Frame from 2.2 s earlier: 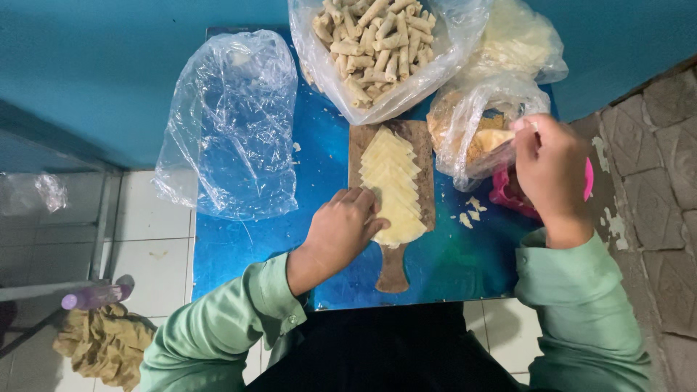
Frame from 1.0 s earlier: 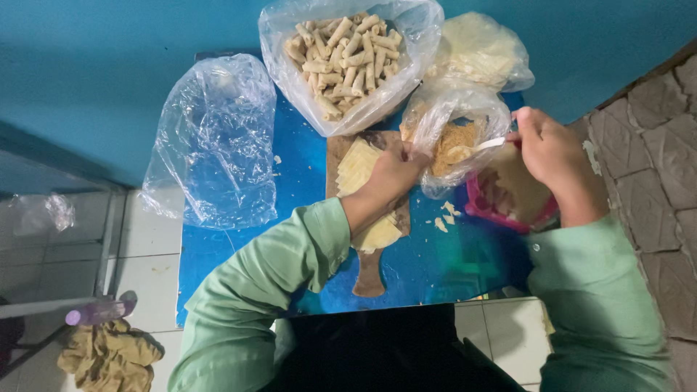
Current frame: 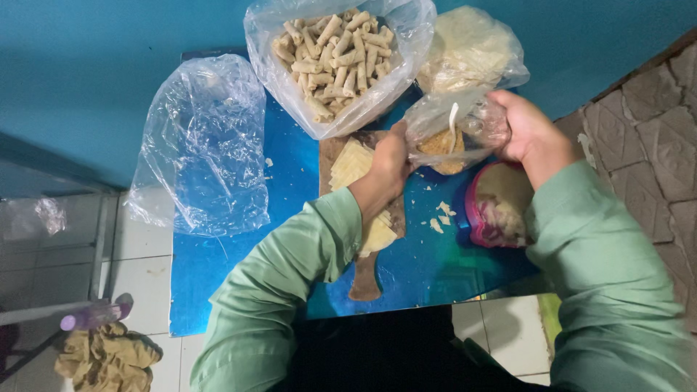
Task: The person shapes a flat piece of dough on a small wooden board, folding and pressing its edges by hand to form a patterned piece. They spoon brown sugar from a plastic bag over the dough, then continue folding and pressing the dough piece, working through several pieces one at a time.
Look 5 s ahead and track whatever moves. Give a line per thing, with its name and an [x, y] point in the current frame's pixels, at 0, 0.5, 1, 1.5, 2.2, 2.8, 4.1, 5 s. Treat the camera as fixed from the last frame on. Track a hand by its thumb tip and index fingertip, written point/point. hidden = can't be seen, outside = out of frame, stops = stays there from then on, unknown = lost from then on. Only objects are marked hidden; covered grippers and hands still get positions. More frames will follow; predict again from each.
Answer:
white plastic spoon: [452, 126] [452, 126] [452, 126] [488, 137] [490, 137] [422, 208] [463, 160] [463, 160]
left hand: [403, 117]/[422, 121] [429, 118]/[408, 95] [425, 92]/[425, 75] [433, 181]/[419, 128] outside/[604, 387] [357, 242]/[353, 232] [373, 237]/[370, 211] [380, 253]/[383, 238]
right hand: [478, 77]/[465, 88] [456, 96]/[461, 114] [466, 94]/[461, 88] [472, 139]/[477, 133] [528, 119]/[516, 124] [466, 187]/[452, 192] [399, 234]/[407, 222] [401, 244]/[401, 230]

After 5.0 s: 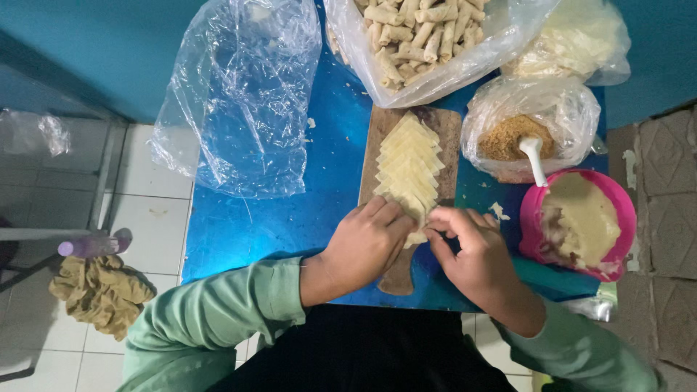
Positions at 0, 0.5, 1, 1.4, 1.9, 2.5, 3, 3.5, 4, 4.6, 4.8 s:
white plastic spoon: [535, 159] [535, 159] [535, 159] [535, 159] [535, 159] [535, 159] [535, 159] [536, 158] [537, 157] [562, 135] [572, 134]
thin dough wrapper: [416, 233] [414, 233] [411, 230] [410, 220] [410, 218] [410, 205] [408, 187] [435, 165] hidden hidden hidden
left hand: [405, 240]/[412, 225] [410, 241]/[405, 223] [401, 245]/[399, 229] [398, 224]/[398, 221] [394, 226]/[399, 217] [396, 215]/[395, 209] [405, 222]/[396, 193] [404, 215]/[398, 190] [409, 209]/[399, 190] [402, 211]/[388, 198] [398, 214]/[382, 201]
right hand: [428, 234]/[432, 220] [423, 232]/[428, 226] [422, 240]/[416, 229] [421, 224]/[422, 217] [424, 219]/[420, 216] [425, 209]/[417, 200] [423, 207]/[416, 187] [456, 164]/[452, 149] [523, 190]/[542, 149] [584, 123]/[578, 126] [610, 119]/[598, 123]

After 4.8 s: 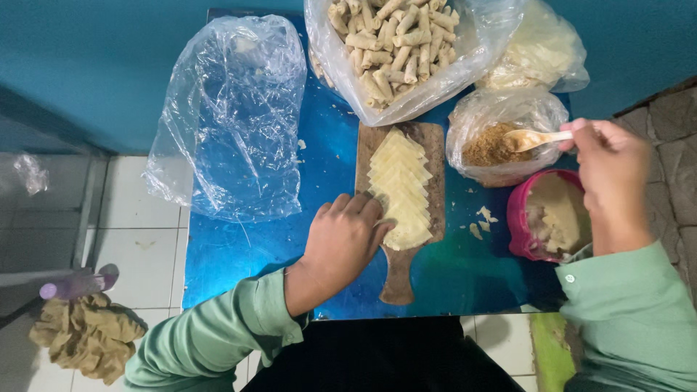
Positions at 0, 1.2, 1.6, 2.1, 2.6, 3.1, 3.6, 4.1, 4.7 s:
white plastic spoon: [544, 137] [452, 213] [543, 148] [537, 157] stops
left hand: [390, 225]/[374, 214] [385, 231]/[375, 222] [398, 233]/[393, 224] [396, 237]/[398, 222] [395, 239]/[401, 224] [395, 251]/[399, 231] [397, 231]/[393, 219] [389, 240]/[392, 225] [391, 232]/[392, 220]
right hand: [577, 122]/[566, 126] [491, 205]/[477, 205] [569, 148]/[569, 140] [424, 241]/[431, 236] [422, 244]/[430, 229] [414, 256]/[416, 235] [408, 232]/[417, 233] [411, 237]/[407, 228] [409, 228]/[411, 223]

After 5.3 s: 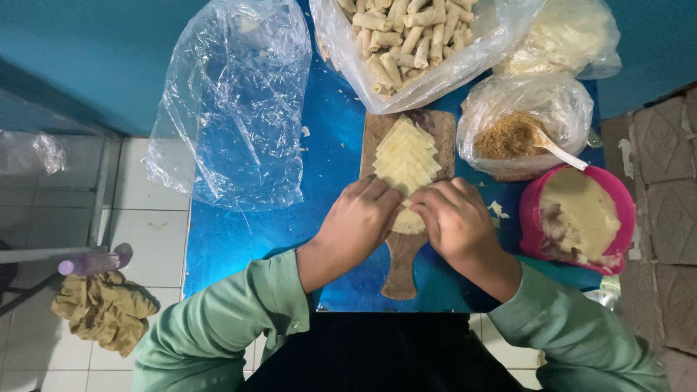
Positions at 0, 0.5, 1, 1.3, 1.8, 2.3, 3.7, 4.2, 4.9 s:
white plastic spoon: [555, 150] [555, 150] [555, 150] [555, 150] [555, 150] [555, 150] [555, 150] [555, 150] [557, 133]
pink bowl of paste: [577, 218] [577, 218] [577, 218] [577, 218] [574, 209] [570, 206] [569, 213] stops
thin dough wrapper: [406, 203] [406, 180] [433, 125] hidden hidden hidden hidden hidden hidden
left hand: [396, 210]/[398, 200] [400, 209]/[394, 184] [402, 204]/[396, 186] [401, 204]/[395, 190] [394, 204]/[390, 191] [393, 206]/[387, 194] [393, 210]/[394, 191] [392, 209]/[391, 190] [389, 207]/[388, 190]
right hand: [415, 207]/[414, 200] [417, 201]/[412, 181] [457, 153]/[458, 136] [534, 203]/[550, 156] [534, 251]/[544, 239] [533, 250]/[547, 237] [457, 237]/[426, 216] [473, 239]/[444, 227] [582, 132]/[577, 130]

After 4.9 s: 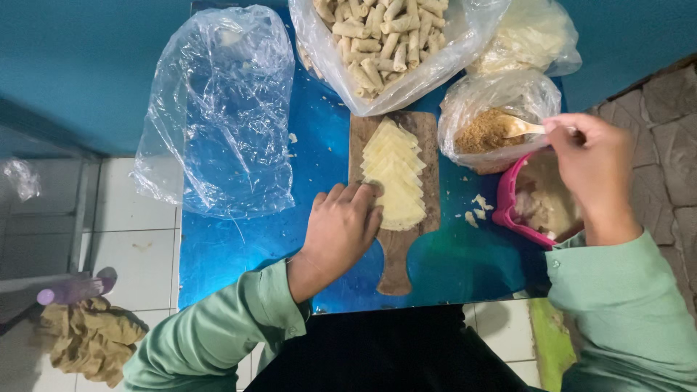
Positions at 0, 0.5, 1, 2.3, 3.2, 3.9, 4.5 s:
white plastic spoon: [530, 128] [515, 154] [422, 202] [517, 141] stops
left hand: [378, 209]/[375, 193] [378, 208]/[376, 192] [377, 213]/[379, 191] [388, 221]/[395, 198] [390, 229]/[390, 215] [392, 223]/[385, 217] [392, 223]/[385, 215]
right hand: [553, 127]/[548, 125] [554, 156]/[548, 151] [459, 214]/[455, 207] [421, 221]/[429, 212] [415, 236]/[411, 217] [425, 221]/[425, 212] [404, 233]/[406, 215]

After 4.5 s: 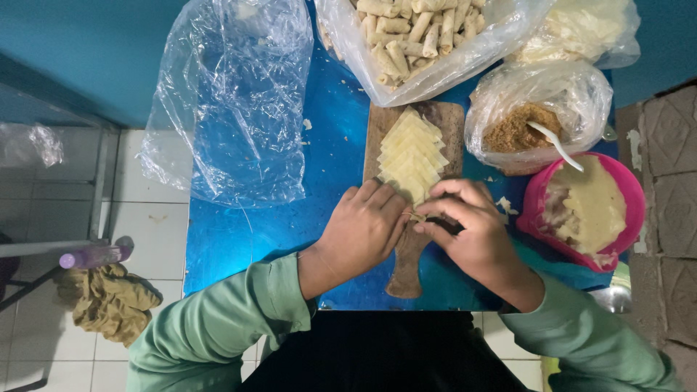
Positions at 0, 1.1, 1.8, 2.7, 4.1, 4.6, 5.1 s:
white plastic spoon: [553, 140] [553, 140] [553, 140] [553, 140] [550, 129] [563, 120] [576, 121]
thin dough wrapper: [414, 215] [412, 203] [409, 197] [406, 181] hidden hidden hidden
left hand: [407, 217]/[400, 208] [401, 205]/[401, 199] [400, 203]/[403, 193] [399, 189]/[402, 169] [402, 183]/[396, 173] [398, 184]/[390, 174] [393, 182]/[391, 178]
right hand: [419, 228]/[423, 210] [421, 203]/[422, 200] [421, 199]/[418, 196] [423, 189]/[410, 177] [546, 148]/[572, 121] [571, 118]/[564, 116] [611, 114]/[601, 112]

